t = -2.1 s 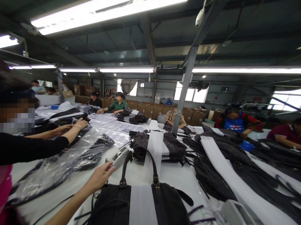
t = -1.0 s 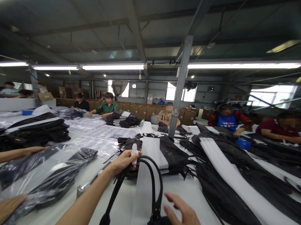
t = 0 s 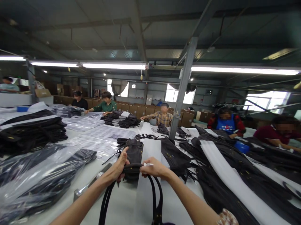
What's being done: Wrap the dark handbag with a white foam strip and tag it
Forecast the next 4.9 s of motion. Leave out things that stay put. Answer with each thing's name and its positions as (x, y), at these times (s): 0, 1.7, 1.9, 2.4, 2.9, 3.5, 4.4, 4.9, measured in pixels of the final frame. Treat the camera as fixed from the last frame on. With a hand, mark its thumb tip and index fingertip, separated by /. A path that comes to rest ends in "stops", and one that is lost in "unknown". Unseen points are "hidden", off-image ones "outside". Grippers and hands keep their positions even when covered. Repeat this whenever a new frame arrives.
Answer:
dark handbag with two handles: (133, 223) outside outside outside stops
small white foam strip: (148, 164) (145, 174) (139, 171) (136, 166) stops
left hand: (127, 153)/(127, 148) (151, 178)/(144, 182) (147, 178)/(137, 181) unknown
right hand: (141, 170)/(143, 174) (155, 167)/(148, 169) (154, 170)/(145, 173) (211, 204)/(207, 201) unknown

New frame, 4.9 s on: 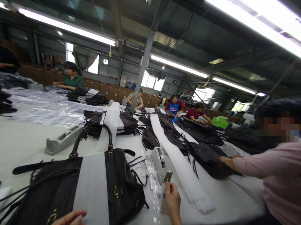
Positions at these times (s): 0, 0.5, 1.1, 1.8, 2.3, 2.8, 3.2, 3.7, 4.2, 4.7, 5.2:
dark handbag with two handles: (89, 189) (89, 189) (89, 189) (89, 189) (89, 189) (101, 167) (95, 166) (89, 169) (82, 166) stops
hang tag in clear plastic sleeve: (162, 199) (161, 201) (137, 203) (82, 194) (83, 161) (80, 161) (78, 157) (85, 157) (76, 157) (76, 157) (74, 156)
right hand: (168, 182)/(166, 184) (165, 179)/(163, 179) (132, 184)/(131, 188) unknown

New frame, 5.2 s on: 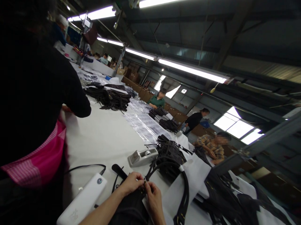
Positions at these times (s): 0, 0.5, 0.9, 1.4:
hang tag in clear plastic sleeve: (145, 205) (142, 205) (145, 205) (153, 187)
left hand: (144, 181)/(143, 183) (145, 186)/(143, 187) (147, 180)/(143, 189) (143, 179)/(144, 184)
right hand: (146, 181)/(143, 185) (151, 184)/(148, 187) (149, 214)/(143, 201) (154, 186)/(151, 182)

